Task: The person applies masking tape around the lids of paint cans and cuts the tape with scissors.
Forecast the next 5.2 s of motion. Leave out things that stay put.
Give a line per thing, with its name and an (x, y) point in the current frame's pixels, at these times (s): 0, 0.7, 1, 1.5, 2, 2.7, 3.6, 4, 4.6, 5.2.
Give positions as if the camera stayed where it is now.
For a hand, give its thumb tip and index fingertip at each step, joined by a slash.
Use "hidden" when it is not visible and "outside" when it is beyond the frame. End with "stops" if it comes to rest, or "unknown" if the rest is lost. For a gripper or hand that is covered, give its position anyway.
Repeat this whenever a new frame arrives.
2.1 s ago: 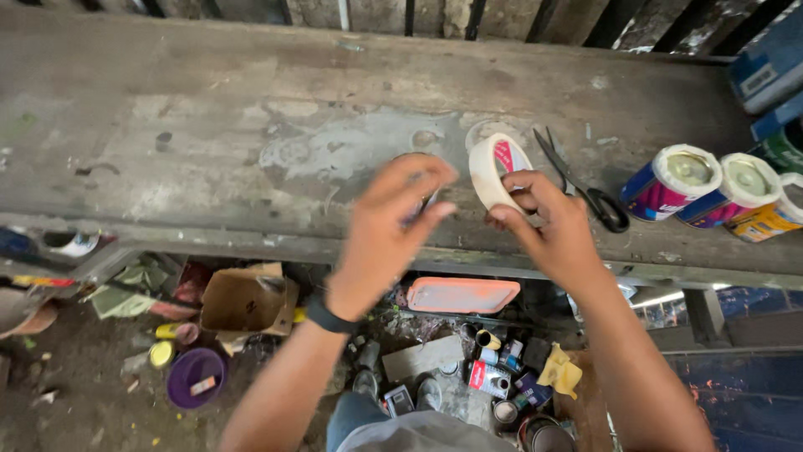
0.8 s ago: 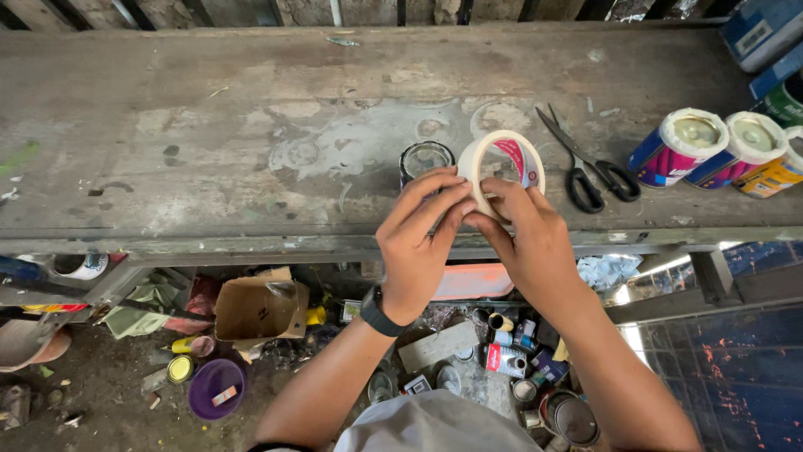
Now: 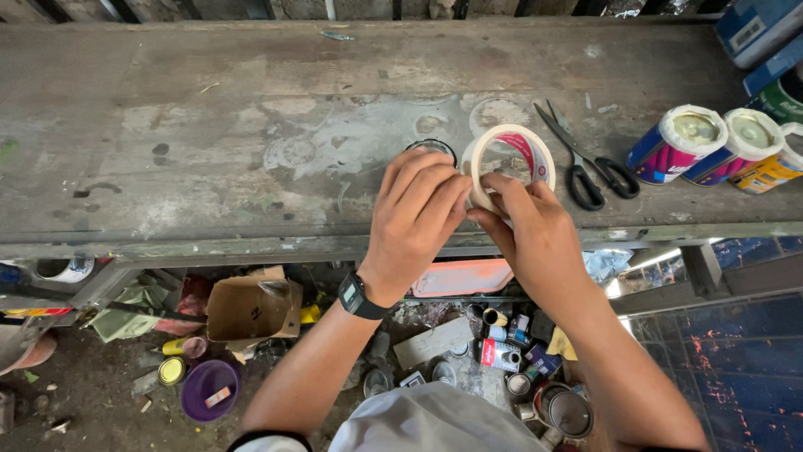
roll of masking tape: (509, 167) (507, 167) (509, 165) (499, 181) (531, 165) (499, 166) (482, 171) (475, 161) (476, 166) (482, 166)
small purple paint can: (430, 156) (430, 156) (430, 156) (430, 156) (430, 156) (430, 156) (401, 191) (401, 194) (406, 191) (398, 180)
left hand: (464, 189)/(464, 177) (457, 197)/(454, 182) (472, 198)/(467, 166) (452, 184)/(447, 171) (442, 205)/(425, 189) (411, 193)/(386, 184) (410, 225)/(389, 112) (400, 226)/(399, 127) (459, 235)/(366, 181) (412, 214)/(363, 121)
right hand: (471, 214)/(487, 182) (483, 223)/(484, 175) (483, 220)/(487, 174) (487, 223)/(495, 195) (492, 198)/(519, 192) (459, 189)/(483, 186) (459, 210)/(473, 197) (443, 196)/(470, 183) (456, 206)/(468, 186) (447, 207)/(467, 189)

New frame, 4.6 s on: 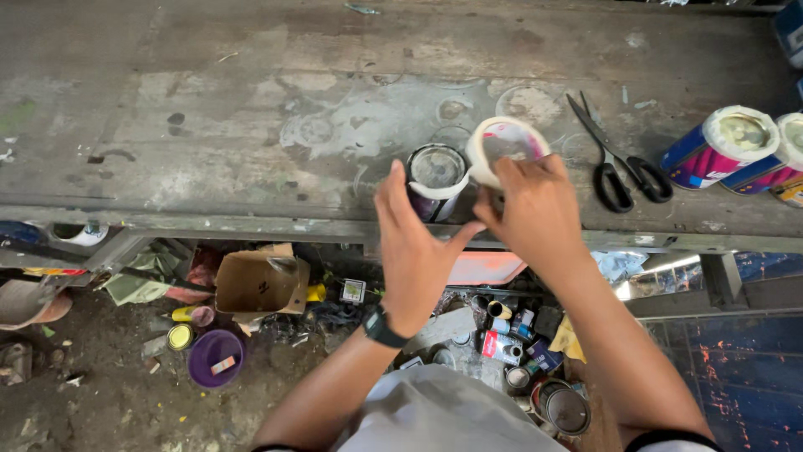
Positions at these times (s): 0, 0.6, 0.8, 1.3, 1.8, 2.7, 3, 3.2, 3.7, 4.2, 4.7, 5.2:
roll of masking tape: (508, 153) (516, 153) (500, 144) (494, 147) (519, 140) (478, 136) (473, 154) (491, 133) (475, 127) (470, 144) (479, 121) (477, 138)
small purple paint can: (437, 177) (425, 164) (422, 164) (419, 160) (409, 159) (405, 156) (399, 157) (397, 157) (401, 156) (398, 150) stops
left hand: (484, 226)/(392, 162) (435, 199)/(391, 96) (431, 201)/(397, 95) (442, 210)/(379, 97) (423, 185)/(374, 83) (438, 197)/(348, 96) (420, 185)/(355, 83) (408, 188)/(372, 81) (402, 188)/(385, 86) (423, 180)/(358, 78) (400, 175)/(395, 79) (435, 169)/(375, 80)
right hand: (482, 194)/(498, 174) (474, 195)/(496, 177) (461, 182)/(489, 169) (456, 174)/(477, 162) (480, 184)/(501, 159) (448, 166)/(472, 154) (457, 198)/(464, 171) (456, 179)/(481, 164) (440, 161)/(463, 151) (457, 188)/(461, 163) (443, 161)/(469, 153) (450, 168)/(463, 159)

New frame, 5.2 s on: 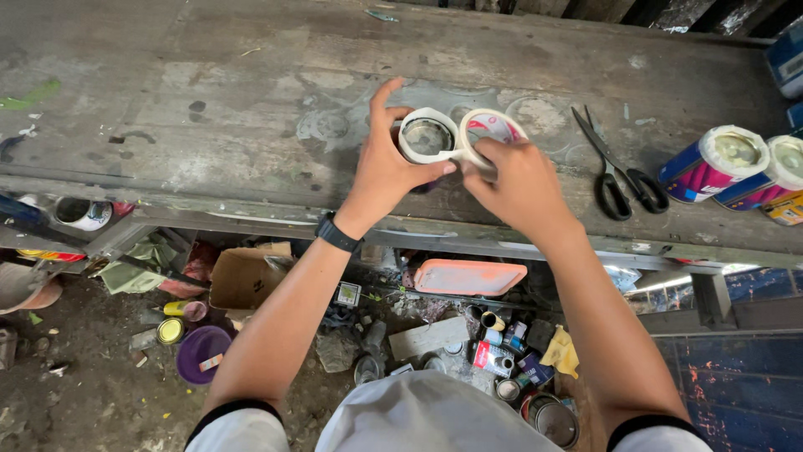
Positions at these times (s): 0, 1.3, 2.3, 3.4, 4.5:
roll of masking tape: (493, 141) (488, 157) (493, 162) (526, 130) (516, 124)
small purple paint can: (427, 143) (463, 85) (477, 93) (417, 134) (418, 146)
black-handled scissors: (612, 168) (632, 176) (605, 170) (604, 160) (586, 177)
left hand: (451, 169)/(399, 80) (476, 142)/(477, 27) (489, 148)/(504, 28) (436, 159)/(399, 78) (427, 184)/(399, 85)
right hand: (465, 168)/(478, 161) (631, 213)/(664, 199) (653, 241)/(678, 188) (615, 203)/(653, 208) (459, 165)/(460, 127)

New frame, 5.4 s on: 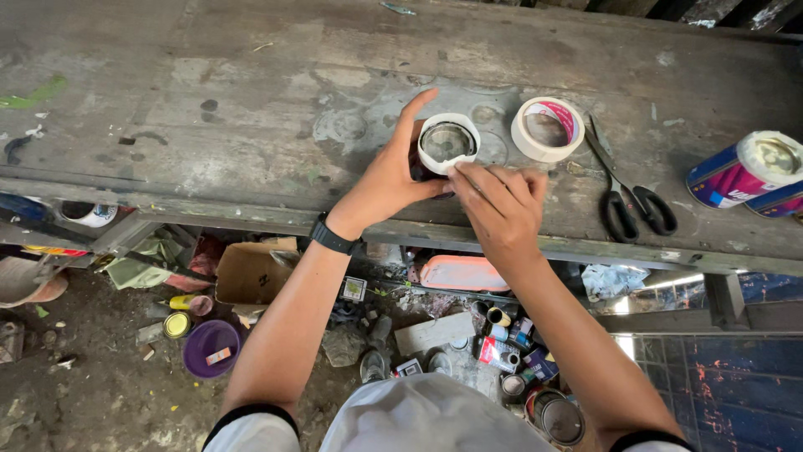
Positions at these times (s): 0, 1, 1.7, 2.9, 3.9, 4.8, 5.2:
small purple paint can: (445, 149) (444, 140) (440, 141) (467, 146) (459, 142) (467, 144) (465, 146)
left hand: (449, 191)/(433, 90) (445, 190)/(452, 167) (435, 185)/(446, 156) (455, 186)/(459, 165) (457, 174)/(449, 143) (460, 179)/(456, 152) (463, 180)/(456, 153)
right hand: (457, 191)/(456, 173) (462, 188)/(465, 173) (462, 177)/(457, 154) (474, 179)/(472, 154) (470, 167)/(476, 154) (483, 180)/(489, 167) (482, 172)/(479, 149)

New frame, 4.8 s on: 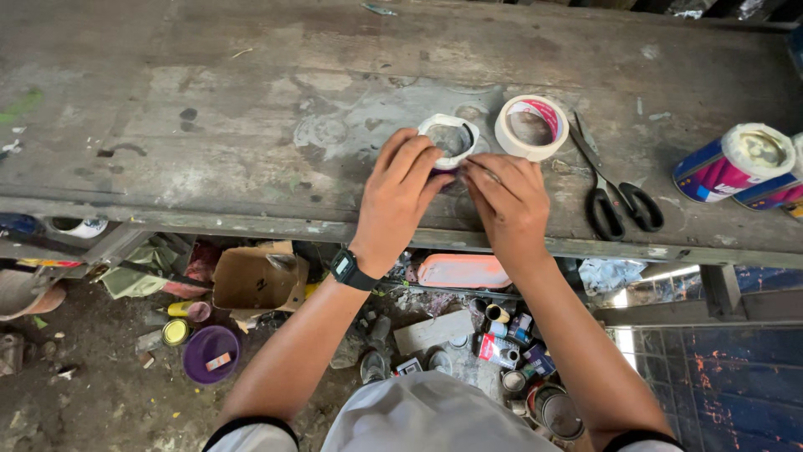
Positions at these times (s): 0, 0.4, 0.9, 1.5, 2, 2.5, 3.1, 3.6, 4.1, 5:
small purple paint can: (447, 144) (445, 147) (446, 142) (450, 149) (446, 143) (455, 145) (454, 150) (535, 160) outside outside
left hand: (443, 180)/(437, 153) (445, 180)/(436, 154) (449, 175)/(445, 155) (442, 175)/(438, 152) (446, 178)/(452, 156) (442, 178)/(449, 154) (442, 178)/(445, 153) (509, 198)/(498, 128) outside (778, 160)/outside
right hand: (465, 180)/(469, 167) (465, 172)/(459, 149) (472, 177)/(480, 162) (464, 172)/(463, 151) (475, 174)/(479, 159) (473, 169)/(475, 155) (473, 163)/(466, 150) (509, 201)/(554, 110) outside outside

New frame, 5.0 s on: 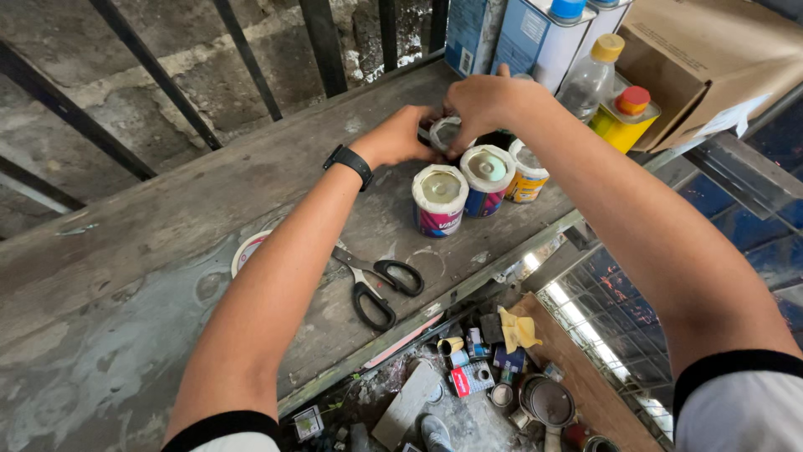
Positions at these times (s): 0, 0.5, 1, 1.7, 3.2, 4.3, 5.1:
roll of masking tape: (253, 255) (253, 255) (253, 255) (253, 255) (253, 255) (318, 201) (274, 281)
small purple paint can: (449, 138) (426, 119) stops
red paint can with stained gold lid: hidden hidden hidden outside hidden (167, 351) (85, 430)
left hand: (442, 164)/(448, 128) (300, 238)/(275, 198) outside outside unknown
right hand: (457, 164)/(456, 119) (370, 251)/(368, 228) outside outside outside (340, 241)/(315, 214) (249, 400)/(235, 369)

